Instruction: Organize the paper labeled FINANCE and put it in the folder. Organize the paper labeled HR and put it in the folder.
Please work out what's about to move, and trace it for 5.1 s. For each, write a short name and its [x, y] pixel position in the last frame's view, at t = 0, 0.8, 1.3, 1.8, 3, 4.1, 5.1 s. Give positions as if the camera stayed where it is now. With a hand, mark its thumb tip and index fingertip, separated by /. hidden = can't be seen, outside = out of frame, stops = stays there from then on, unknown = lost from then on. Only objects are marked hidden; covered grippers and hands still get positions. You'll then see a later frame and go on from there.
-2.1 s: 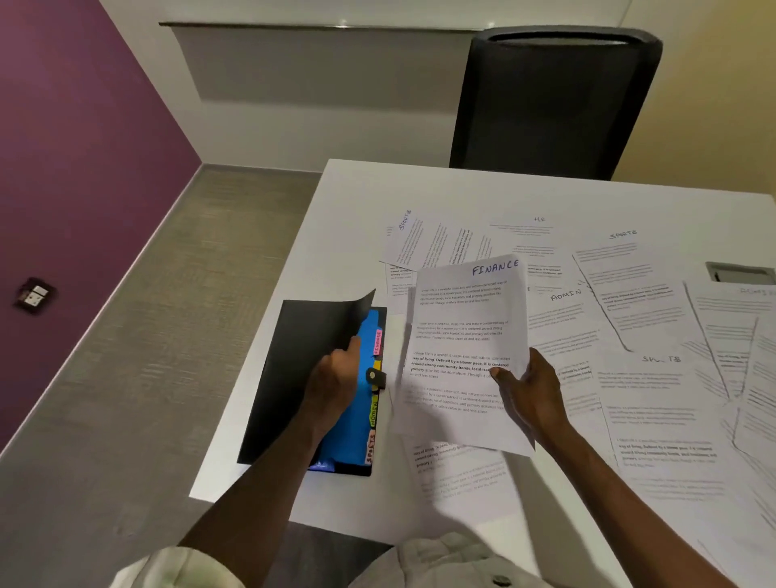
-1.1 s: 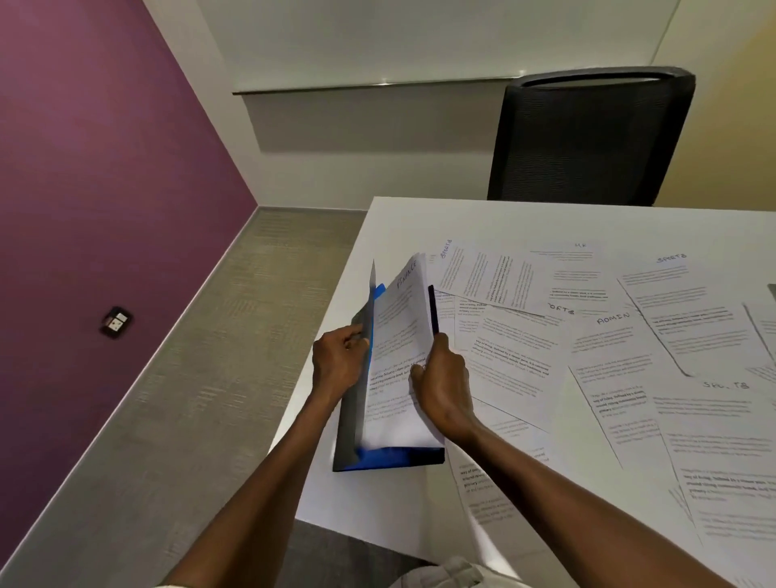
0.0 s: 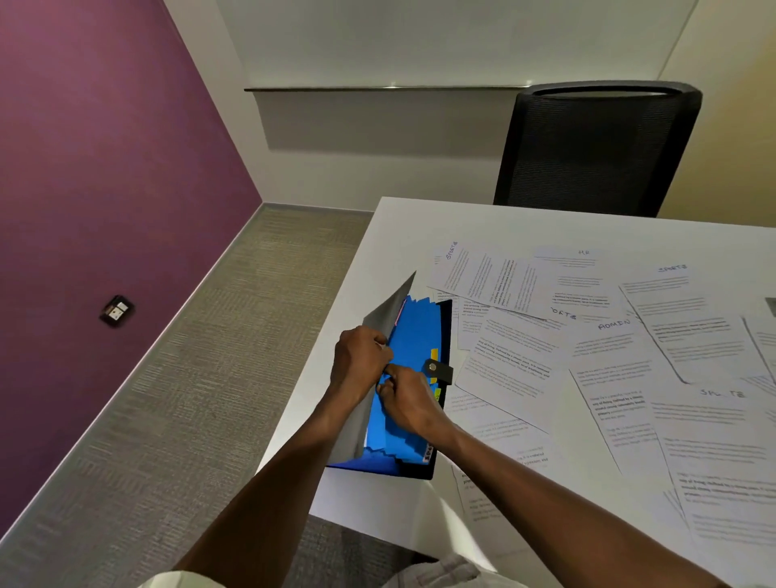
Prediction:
black folder with colored tabs: [388, 386] [358, 398] [370, 390] stops
papers labeled HR: [503, 473] [503, 473] [503, 473] [503, 473] [555, 490] [495, 487] [612, 377]
sheet labeled SPORTS: [514, 361] [514, 361] [514, 361] [514, 361] [542, 358] [569, 355] [646, 357]
left hand: [386, 352]/[382, 352] [413, 398]/[400, 404] [417, 377]/[429, 383] [468, 376]/[478, 377] [518, 474]/[475, 412] [485, 474]/[426, 446] [560, 351]/[536, 338]
right hand: [386, 382]/[383, 390] [545, 471]/[545, 488] [588, 477]/[581, 492] [632, 461]/[622, 460] [571, 449]/[554, 406] [601, 447]/[595, 413] [605, 396]/[580, 376]

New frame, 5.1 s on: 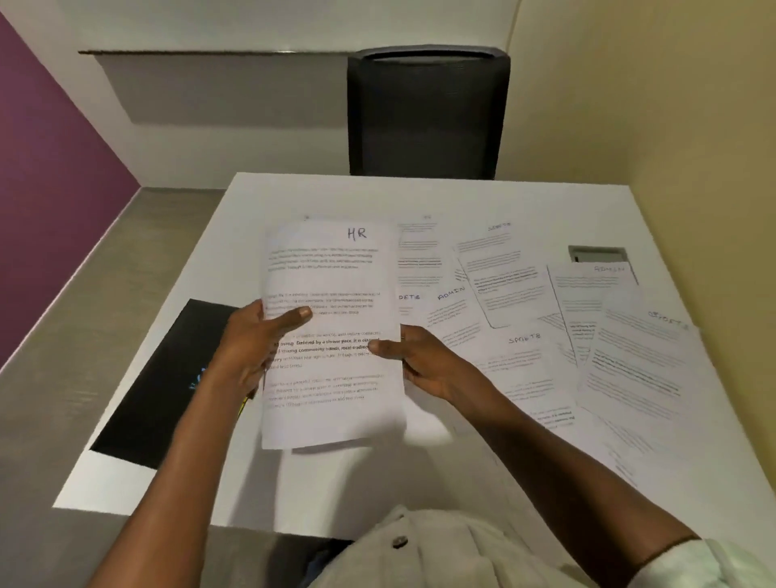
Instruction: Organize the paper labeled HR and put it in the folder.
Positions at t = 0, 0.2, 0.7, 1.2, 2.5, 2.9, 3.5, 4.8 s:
papers labeled HR: [332, 332] [360, 351] [355, 311] [391, 319] [384, 309] [381, 307] [396, 304] [437, 304]
sheet labeled HR: hidden hidden [539, 360] [539, 360] [539, 360] [539, 360] [539, 360] [700, 384]
sheet labeled SPORTS: [533, 382] [533, 382] [478, 396] [425, 438] [383, 443] stops
sheet labeled ADMIN: hidden [598, 445] [598, 445] [598, 445] [546, 401] [551, 403] [523, 363] [507, 370]
left hand: [309, 313]/[303, 303] [324, 336]/[335, 321] [332, 305]/[338, 288] [367, 315]/[373, 296] [367, 306]/[372, 290] [364, 305]/[368, 288] [377, 300]/[382, 285] [429, 295]/[436, 275]
right hand: [368, 350]/[360, 334] [395, 346]/[395, 341] [402, 412]/[436, 404] [419, 425]/[441, 408] [508, 444]/[546, 417] [533, 446]/[599, 451] [561, 411]/[555, 427] [691, 330]/[723, 356]

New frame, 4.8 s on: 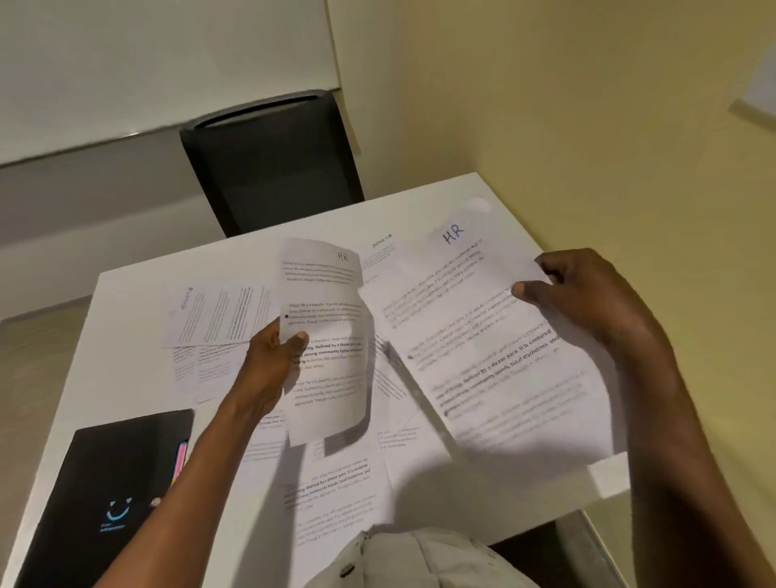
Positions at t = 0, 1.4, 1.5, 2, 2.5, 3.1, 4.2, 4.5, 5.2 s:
papers labeled HR: [325, 339] [391, 313] [390, 305] [387, 322] [368, 310] [341, 302] [238, 309] [249, 301] [265, 310]
sheet labeled HR: [491, 346] [393, 316] [392, 306] hidden hidden hidden hidden hidden hidden
sheet labeled HR: [406, 436] [406, 436] [406, 436] [406, 436] [406, 436] [406, 436] [395, 390] [400, 411] [400, 411]
sheet labeled SPORTS: [525, 324] [525, 324] [525, 324] [525, 324] [547, 339] [554, 350] stops
sheet labeled ADMIN: [390, 382] [390, 382] [390, 382] [390, 382] [390, 382] [443, 344] [480, 381] stops
left hand: [309, 336]/[312, 315] [346, 337]/[345, 327] [347, 333]/[346, 325] [361, 348]/[354, 340] [345, 328]/[344, 332] [322, 322]/[317, 324] [226, 337]/[229, 342] [235, 323]/[233, 325] [243, 335]/[240, 333]
right hand: [514, 290]/[538, 303] [431, 306]/[432, 296] [433, 301]/[434, 287] [427, 330]/[425, 320] [523, 372]/[534, 380] [451, 377]/[450, 346] [386, 385]/[386, 356] [408, 391]/[407, 387] [397, 403]/[405, 359]

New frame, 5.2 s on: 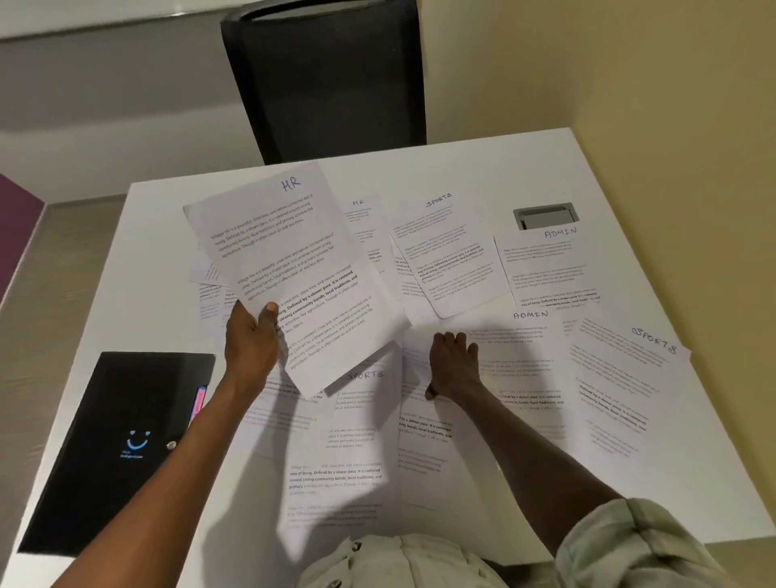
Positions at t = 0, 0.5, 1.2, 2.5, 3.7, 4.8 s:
papers labeled HR: [297, 276] [292, 297] [379, 349] [442, 326] [426, 355] [327, 303]
sheet labeled HR: [427, 406] [426, 391] [505, 331] [445, 338] hidden hidden
left hand: [270, 304]/[267, 298] [255, 316]/[256, 306] [338, 310]/[339, 318] [340, 328]/[356, 328] [384, 380]/[381, 372] [291, 308]/[285, 289]
right hand: [425, 396]/[441, 349] [435, 335]/[443, 316] [488, 266]/[476, 209] [490, 250]/[499, 235] [454, 383]/[459, 362] [443, 326]/[461, 297]

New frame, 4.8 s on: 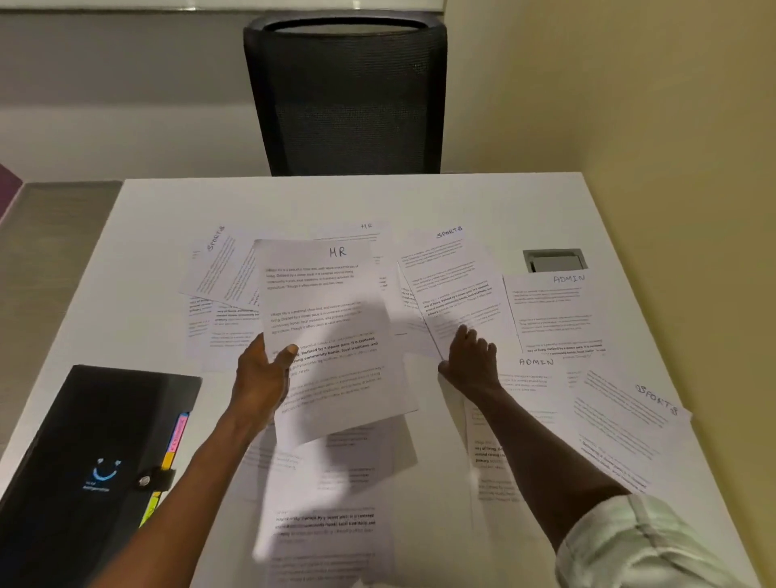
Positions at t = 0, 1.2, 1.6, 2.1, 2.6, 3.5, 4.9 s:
papers labeled HR: [332, 339] [350, 322] [340, 314] [351, 304] [349, 304] [415, 378] [375, 353]
sheet labeled HR: [410, 318] [410, 318] [410, 318] [434, 292] [427, 280] [426, 371] hidden
sheet labeled SPORTS: [455, 291] [546, 290] [543, 304] stops
left hand: [295, 343]/[289, 321] [314, 329]/[310, 314] [308, 325]/[303, 316] [318, 310]/[315, 299] [318, 312]/[318, 300] [378, 377]/[372, 357] [341, 374]/[335, 350]
right hand: [447, 367]/[468, 338] [554, 335]/[548, 327] [480, 332]/[506, 334] [436, 316]/[478, 313] [457, 298]/[472, 287] [472, 381]/[482, 377] [413, 372]/[419, 349]

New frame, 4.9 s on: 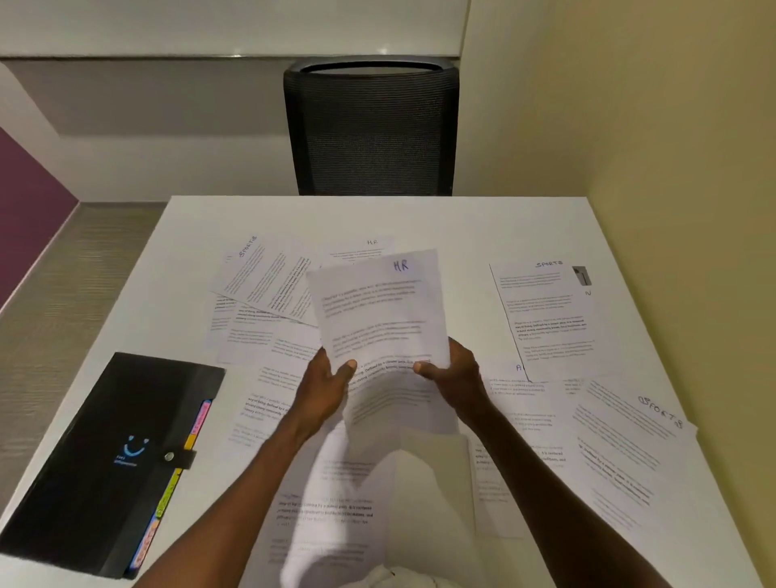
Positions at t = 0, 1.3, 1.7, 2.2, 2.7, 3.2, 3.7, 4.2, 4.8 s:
papers labeled HR: [383, 346] [325, 319] [327, 320] [310, 323] [353, 343] [417, 382] [438, 373] [431, 407] [418, 406]
sheet labeled HR: [358, 249] [431, 285] [441, 288] [437, 250] [392, 331] [423, 386] hidden hidden hidden
left hand: [352, 362]/[347, 342] [291, 328]/[290, 318] [290, 330]/[288, 318] [286, 334]/[280, 321] [325, 351]/[326, 336] [348, 339]/[376, 360] [394, 382]/[379, 361] [383, 427]/[375, 406] [374, 430]/[372, 414]
right hand: [418, 364]/[424, 344] [428, 322]/[467, 312] [446, 328]/[479, 304] [460, 288]/[473, 274] [430, 358]/[450, 323] [444, 373]/[450, 349] [469, 384]/[485, 355] [460, 433]/[466, 408] [449, 440]/[455, 412]

